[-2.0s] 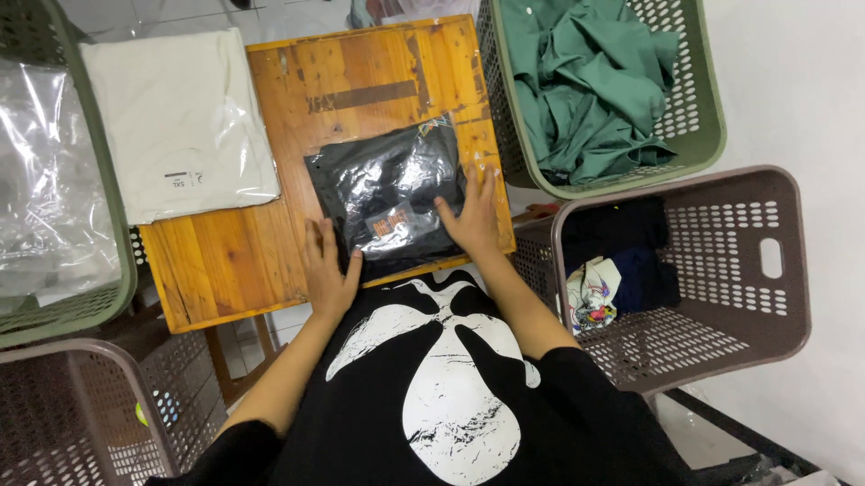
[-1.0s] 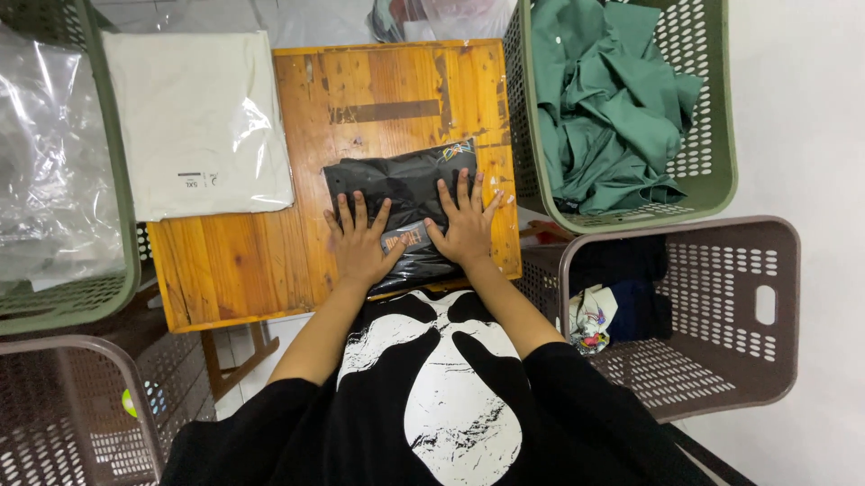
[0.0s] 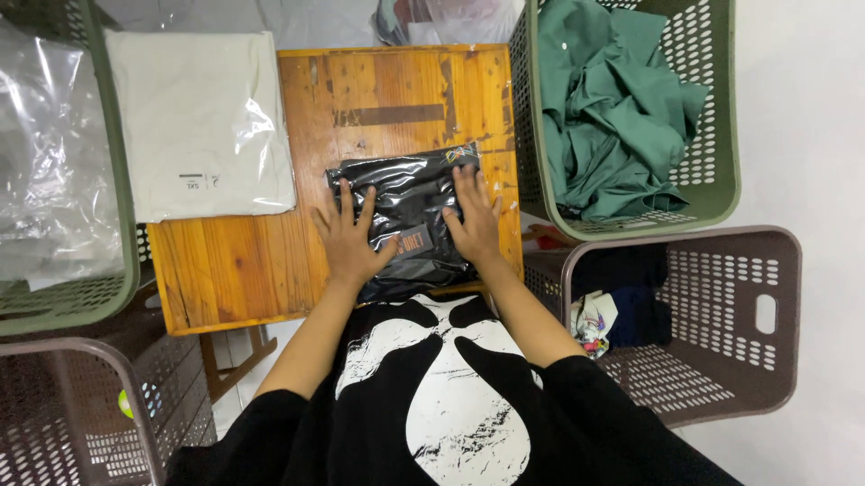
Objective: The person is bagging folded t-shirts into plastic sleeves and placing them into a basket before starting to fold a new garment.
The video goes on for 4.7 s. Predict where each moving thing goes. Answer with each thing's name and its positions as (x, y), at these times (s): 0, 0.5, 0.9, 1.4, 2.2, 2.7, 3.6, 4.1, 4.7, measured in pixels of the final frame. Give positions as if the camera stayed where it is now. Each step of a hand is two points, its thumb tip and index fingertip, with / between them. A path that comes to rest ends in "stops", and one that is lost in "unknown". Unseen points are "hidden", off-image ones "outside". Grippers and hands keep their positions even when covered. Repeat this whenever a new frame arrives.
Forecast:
black t-shirt in plastic sleeve: (408, 221) (408, 218) (408, 220) (410, 227) (387, 255) (66, 374) (186, 308) (162, 340) (154, 348)
left hand: (396, 237)/(375, 187) (406, 214)/(390, 171) (396, 252)/(369, 216) (366, 240)/(336, 233) (331, 307)/(298, 256) (50, 459)/outside (172, 364)/(143, 377) (166, 370)/(126, 366) (148, 355)/(99, 352)
right hand: (444, 210)/(454, 170) (427, 193)/(431, 156) (444, 236)/(454, 202) (463, 243)/(472, 239) (470, 291)/(470, 260) (219, 369)/(203, 302) (219, 275)/(207, 239) (193, 312)/(158, 274) (168, 318)/(118, 296)

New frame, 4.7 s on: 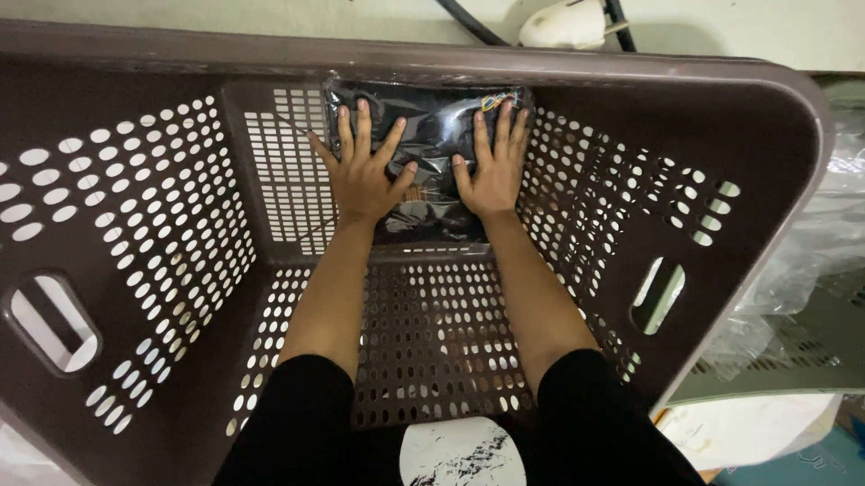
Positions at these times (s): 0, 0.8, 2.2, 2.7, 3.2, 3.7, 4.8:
black t-shirt in plastic sleeve: (427, 162) (423, 138) (261, 59) stops
white t-shirt in plastic sleeve: (746, 429) (746, 429) (677, 98) (634, 123) (634, 124) (599, 222) (595, 206)
left hand: (417, 159)/(406, 117) (410, 135)/(401, 92) (496, 161)/(491, 134) (529, 138)/(532, 111) (579, 179)/(573, 120) (548, 204)/(530, 194) (660, 102)/(636, 95)
right hand: (454, 155)/(476, 112) (446, 147)/(470, 90) (603, 161)/(607, 174) (547, 267)/(543, 264) (568, 185)/(557, 192) (570, 292)/(565, 297) (687, 226)/(666, 221)

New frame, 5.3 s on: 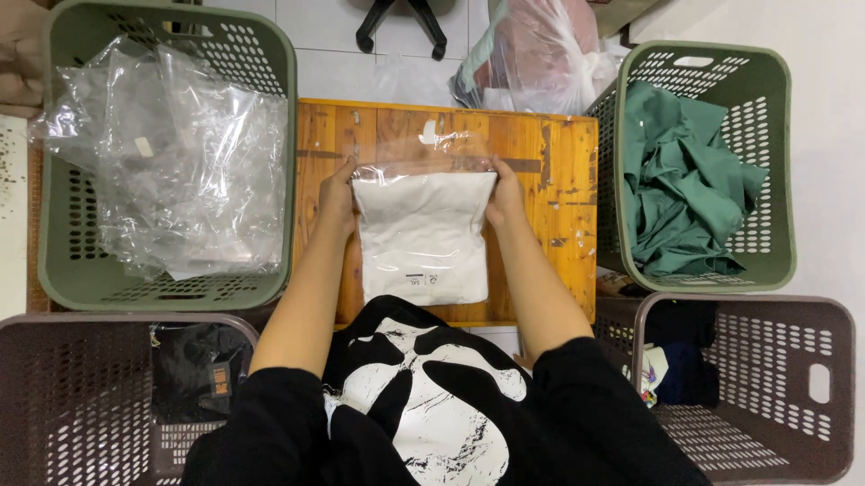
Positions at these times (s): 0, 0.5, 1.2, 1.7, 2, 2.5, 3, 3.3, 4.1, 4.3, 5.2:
white t-shirt in plastic sleeve: (423, 235) (427, 251) (427, 263) (424, 249) (410, 246) (430, 239) (438, 249) (441, 252) (303, 331) (234, 358) (269, 355)
left hand: (359, 157)/(367, 165) (358, 201)/(321, 176) (386, 227)/(378, 206) (374, 209)/(366, 200) (348, 213)/(338, 214) (373, 277)/(354, 280) (392, 246)/(386, 246) (397, 265)/(393, 255) (237, 411)/(210, 376) (192, 438)/(161, 412) (266, 387)/(222, 397)
right hand: (490, 157)/(485, 160) (505, 188)/(503, 193) (491, 193)/(495, 206) (495, 204)/(512, 202) (454, 294)/(487, 282) (490, 258)/(504, 258) (499, 258)/(494, 264) (497, 250)/(500, 239) (392, 310)/(389, 278) (307, 323)/(298, 296) (305, 341)/(293, 312)

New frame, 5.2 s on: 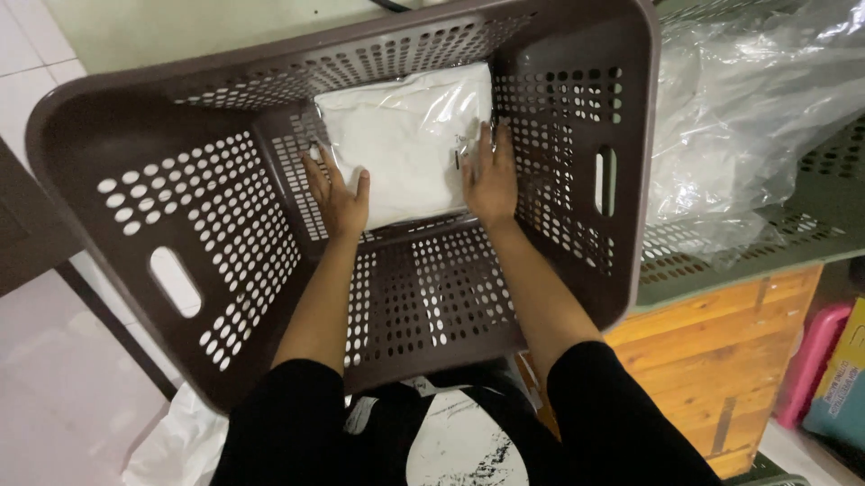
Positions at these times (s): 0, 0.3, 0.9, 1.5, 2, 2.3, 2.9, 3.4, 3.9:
white t-shirt in plastic sleeve: (407, 146) (410, 151) (412, 151) (372, 120) stops
left hand: (365, 175)/(320, 149) (363, 180)/(335, 160) (382, 183)/(359, 153) (393, 151)/(390, 125) (536, 160)/(540, 125) (546, 166)/(548, 130) (567, 182)/(585, 150) (559, 170)/(572, 139) (711, 302)/(729, 302)
right hand: (467, 160)/(486, 123) (469, 163)/(478, 131) (449, 173)/(475, 141) (448, 180)/(448, 154) (640, 249)/(661, 241) (661, 255)/(678, 244) (638, 278)/(656, 271) (634, 273)/(656, 265) (707, 365)/(708, 364)

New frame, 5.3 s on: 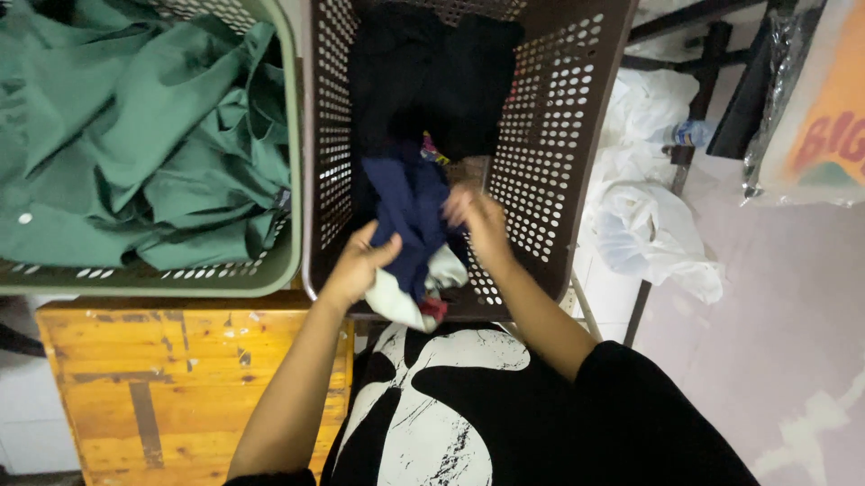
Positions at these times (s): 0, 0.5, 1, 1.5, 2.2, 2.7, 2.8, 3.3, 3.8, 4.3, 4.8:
navy t-shirt with colorful print: (412, 229) (433, 218) (289, 367) outside outside outside outside outside outside outside outside
left hand: (404, 238)/(405, 227) (352, 264)/(365, 244) outside outside outside outside outside outside outside outside outside
right hand: (468, 193)/(448, 207) (559, 192)/(560, 195) (531, 229)/(489, 186) outside/(155, 453) outside outside outside (344, 466)/(305, 454) (324, 416)/(282, 418) (280, 452)/(257, 463) outside

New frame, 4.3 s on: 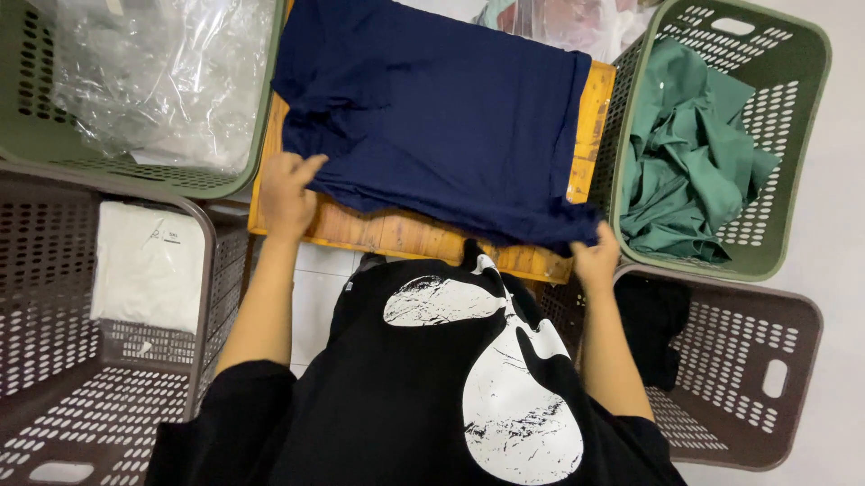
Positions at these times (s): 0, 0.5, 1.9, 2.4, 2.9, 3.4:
navy t-shirt with colorful print: (435, 124) (415, 113) (462, 158) (423, 28) (418, 120) (414, 136)
left hand: (302, 182)/(326, 159) (448, 272)/(459, 209) (275, 221)/(271, 205) outside (236, 211)/(253, 193) (167, 190)/(187, 164)
right hand: (571, 239)/(578, 224) (443, 256)/(443, 236) (543, 242)/(546, 229) (750, 86)/(801, 64) (567, 243)/(570, 219) (585, 291)/(579, 259)

